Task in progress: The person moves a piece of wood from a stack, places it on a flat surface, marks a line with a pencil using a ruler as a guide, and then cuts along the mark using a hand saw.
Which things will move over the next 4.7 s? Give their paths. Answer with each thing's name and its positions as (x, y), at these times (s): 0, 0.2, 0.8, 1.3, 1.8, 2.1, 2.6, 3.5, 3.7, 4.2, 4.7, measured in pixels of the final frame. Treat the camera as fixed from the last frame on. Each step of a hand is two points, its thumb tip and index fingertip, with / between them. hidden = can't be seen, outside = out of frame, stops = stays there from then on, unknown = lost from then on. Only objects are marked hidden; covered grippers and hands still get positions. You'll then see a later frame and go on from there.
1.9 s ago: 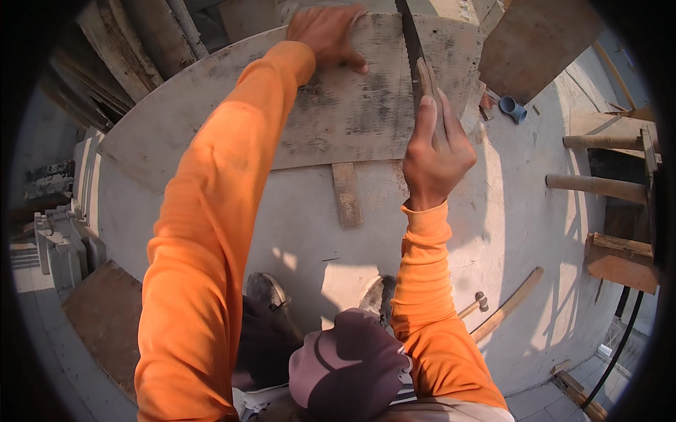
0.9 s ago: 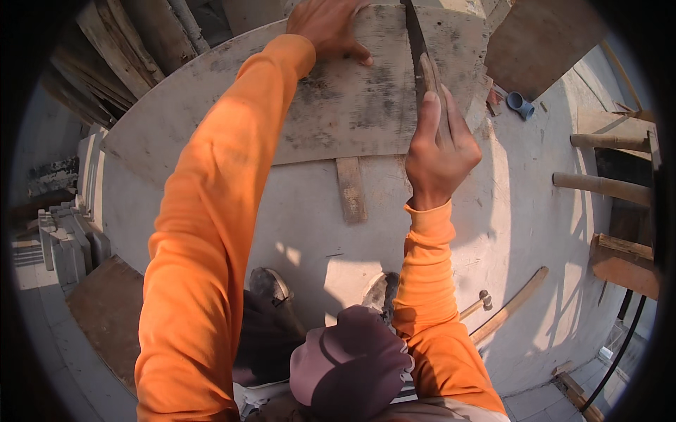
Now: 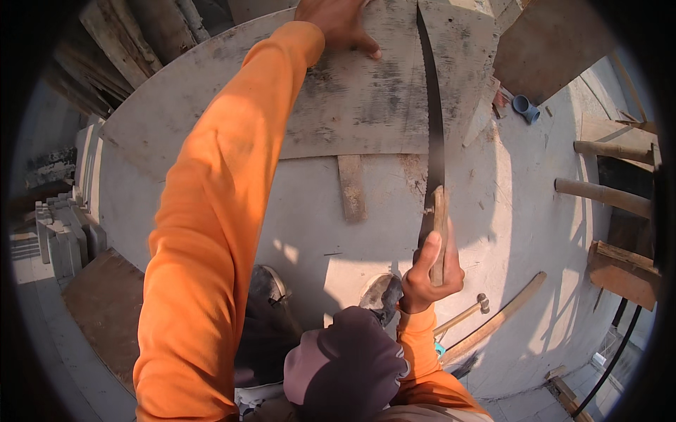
hand saw with wooden handle: (436, 142) (441, 62) (431, 107) (436, 102) (436, 96) (446, 88) (440, 84) (438, 48) (441, 61) (440, 51) (439, 52)
left hand: (369, 46)/outside (381, 50)/(376, 4) (374, 51)/(367, 7) (378, 52)/(377, 8) (377, 53)/(376, 8) (387, 52)/(384, 7) (383, 49)/outside (381, 53)/(384, 5) (382, 56)/(380, 6) (376, 46)/outside (378, 50)/(374, 5)
right hand: (435, 232)/(447, 213) (448, 120)/(459, 105) (435, 188)/(447, 169) (440, 188)/(453, 169) (442, 184)/(456, 166) (451, 162)/(462, 145) (444, 149)/(457, 132) (454, 94)/(464, 88) (454, 117)/(463, 105) (450, 101)/(458, 87) (454, 92)/(462, 79)

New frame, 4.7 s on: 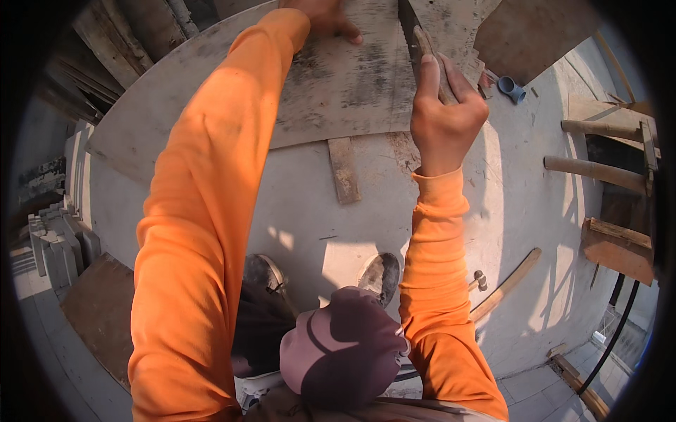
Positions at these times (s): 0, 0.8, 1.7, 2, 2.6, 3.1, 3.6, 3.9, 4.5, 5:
hand saw with wooden handle: (414, 32) (418, 143) (421, 130) (419, 42) (412, 58) (409, 47) (414, 53) (415, 129) (414, 68) (415, 72)
right hand: (430, 67)/(438, 56) (418, 226)/(429, 207) (425, 218)/(434, 196) (433, 78)/(441, 65) (426, 106)/(435, 89) (421, 91)/(430, 77) (426, 99)/(437, 85) (420, 208)/(430, 191) (424, 118)/(434, 101) (428, 124)/(438, 110)

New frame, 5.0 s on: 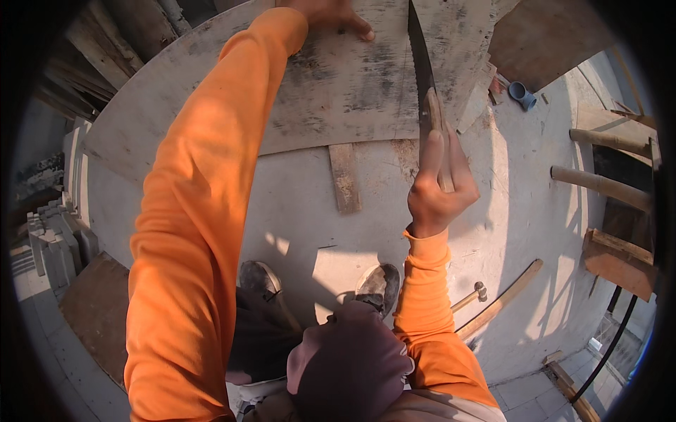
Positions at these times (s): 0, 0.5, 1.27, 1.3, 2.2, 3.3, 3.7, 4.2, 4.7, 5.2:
hand saw with wooden handle: (425, 78) (421, 88) (415, 122) (418, 140) (415, 73) (414, 113) (416, 69) (421, 58) (425, 59) (426, 70)
left hand: (364, 29)/outside (360, 26)/outside (358, 29)/outside (357, 30)/outside (360, 30)/outside (350, 27)/outside (355, 22)/outside (368, 30)/outside stops
right hand: (437, 138)/(448, 122) (431, 151)/(444, 135) (426, 201)/(437, 182) (423, 231)/(434, 212) (429, 121)/(440, 106) (426, 186)/(434, 166) (427, 120)/(438, 104) (436, 96)/(445, 79) (437, 99)/(447, 84) (441, 117)/(447, 102)

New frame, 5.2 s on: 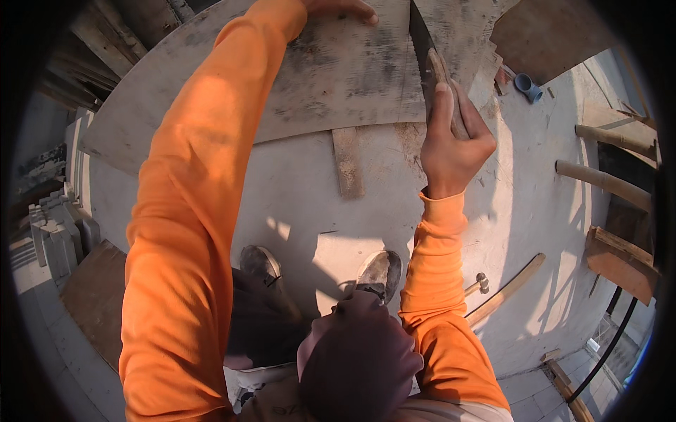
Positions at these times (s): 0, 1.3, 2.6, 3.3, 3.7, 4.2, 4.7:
hand saw with wooden handle: (427, 53) (423, 155) (420, 52) (418, 126) (415, 55) (413, 53) (409, 48)
left hand: (369, 17)/outside (353, 13)/outside (365, 8)/outside (344, 11)/outside (360, 10)/outside stops
right hand: (442, 99)/(448, 85) (422, 252)/(435, 232) (436, 90)/(444, 77) (433, 207)/(438, 188) (432, 92)/(440, 82) (427, 86)/(434, 75) (424, 86)/(429, 76)

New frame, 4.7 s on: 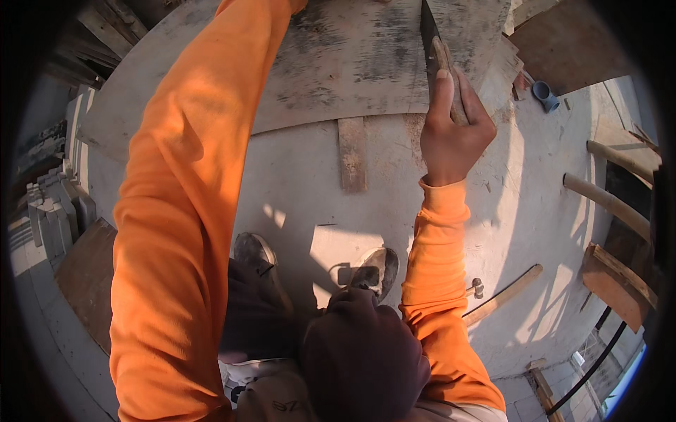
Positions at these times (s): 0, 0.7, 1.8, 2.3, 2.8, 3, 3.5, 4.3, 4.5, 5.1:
hand saw with wooden handle: (432, 42) (426, 143) (431, 163) (433, 161) (431, 155) (431, 97) (419, 61) (421, 139) (424, 37) (422, 73)
left hand: outside outside outside outside outside outside (356, 2)/outside outside (371, 3)/outside (370, 1)/outside
right hand: (445, 85)/(451, 75) (427, 237)/(438, 218) (429, 261)/(439, 241) (431, 256)/(442, 235) (431, 250)/(440, 233) (441, 157)/(452, 144) (430, 102)/(438, 87) (430, 220)/(440, 204) (434, 72)/(440, 60) (437, 126)/(444, 112)

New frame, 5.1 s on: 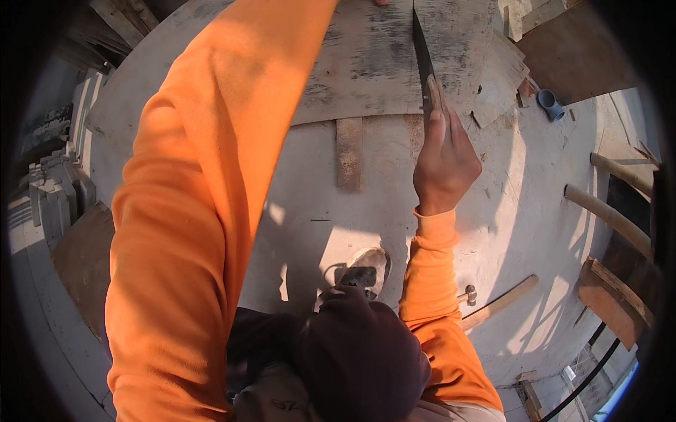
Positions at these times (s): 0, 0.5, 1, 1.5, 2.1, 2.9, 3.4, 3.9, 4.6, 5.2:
hand saw with wooden handle: (426, 72) (425, 62) (428, 63) (429, 49) (421, 84) (421, 137) (421, 152) (423, 161) (426, 50) (426, 58)
right hand: (437, 126)/(446, 112) (437, 106)/(444, 95) (439, 111)/(448, 99) (437, 95)/(445, 83) (434, 133)/(440, 120) (423, 210)/(432, 193) (421, 234)/(431, 216) (417, 250)/(429, 232) (434, 93)/(445, 82) (434, 88)/(444, 76)

